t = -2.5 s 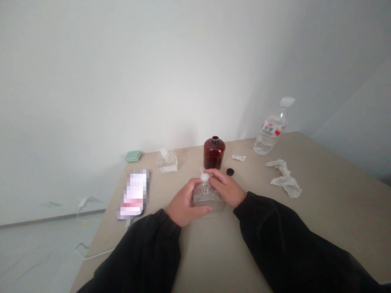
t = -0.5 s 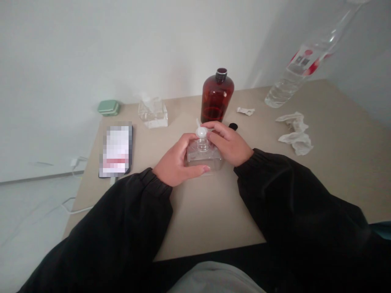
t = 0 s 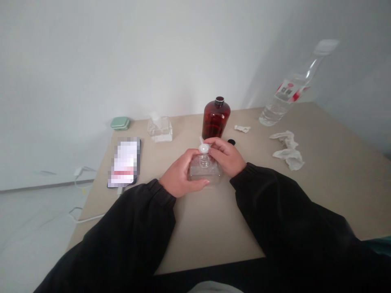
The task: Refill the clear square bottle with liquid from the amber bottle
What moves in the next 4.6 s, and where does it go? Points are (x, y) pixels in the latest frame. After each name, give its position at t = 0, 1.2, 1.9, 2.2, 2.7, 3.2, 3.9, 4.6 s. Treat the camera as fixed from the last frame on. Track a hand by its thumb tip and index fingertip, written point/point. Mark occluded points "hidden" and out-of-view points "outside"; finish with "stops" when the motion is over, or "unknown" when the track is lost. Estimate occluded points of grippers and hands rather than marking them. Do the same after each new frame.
small white plastic funnel: (204, 148) (245, 119) (290, 102) (270, 124) (248, 136) (252, 130) stops
large crumpled white tissue: (288, 151) (288, 151) (288, 151) (288, 151) (288, 151) (290, 149) (292, 145) (188, 165)
left hand: (209, 182)/(204, 154) (207, 182)/(200, 151) (206, 178)/(199, 152) (205, 178)/(199, 152) (206, 177)/(200, 153) (205, 176)/(199, 152) (205, 175)/(199, 153) (205, 184)/(194, 141)
right hand: (207, 151)/(202, 145) (224, 134)/(229, 127) (248, 129)/(252, 116) (255, 136)/(248, 127) (247, 140)/(235, 135) (278, 129)/(269, 121) (295, 149)/(293, 148) (203, 162)/(195, 160)

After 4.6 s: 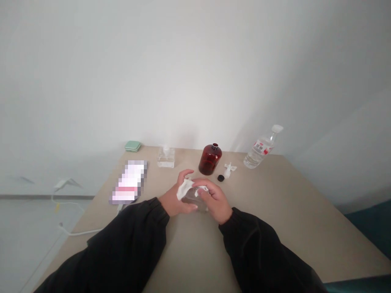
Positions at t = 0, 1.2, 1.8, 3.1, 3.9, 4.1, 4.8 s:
clear square glass bottle: (195, 199) (195, 190) (195, 185) (197, 184) (195, 184) stops
amber bottle: (210, 160) (210, 160) (210, 160) (215, 176) stops
large crumpled white tissue: (191, 188) (228, 174) (258, 186) stops
left hand: (198, 208)/(194, 172) (196, 200)/(188, 168) (197, 194)/(186, 166) (197, 196)/(191, 170) stops
right hand: (199, 189)/(193, 187) (232, 172)/(227, 166) (229, 168)/(242, 155) (211, 182)/(210, 166) (213, 186)/(206, 173) stops

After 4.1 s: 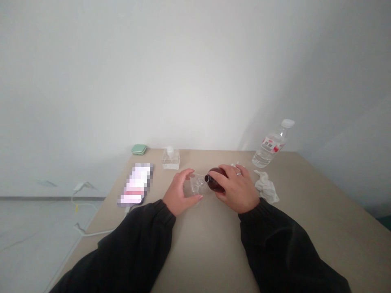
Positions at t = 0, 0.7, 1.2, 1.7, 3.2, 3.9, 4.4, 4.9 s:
amber bottle: (220, 180) (220, 179) (221, 179) (221, 179) (228, 175) (230, 174) stops
right hand: (217, 187)/(210, 174) (215, 186)/(209, 174) (217, 186)/(209, 175) (216, 185)/(209, 175) (216, 180)/(210, 177) (215, 179)/(210, 176) stops

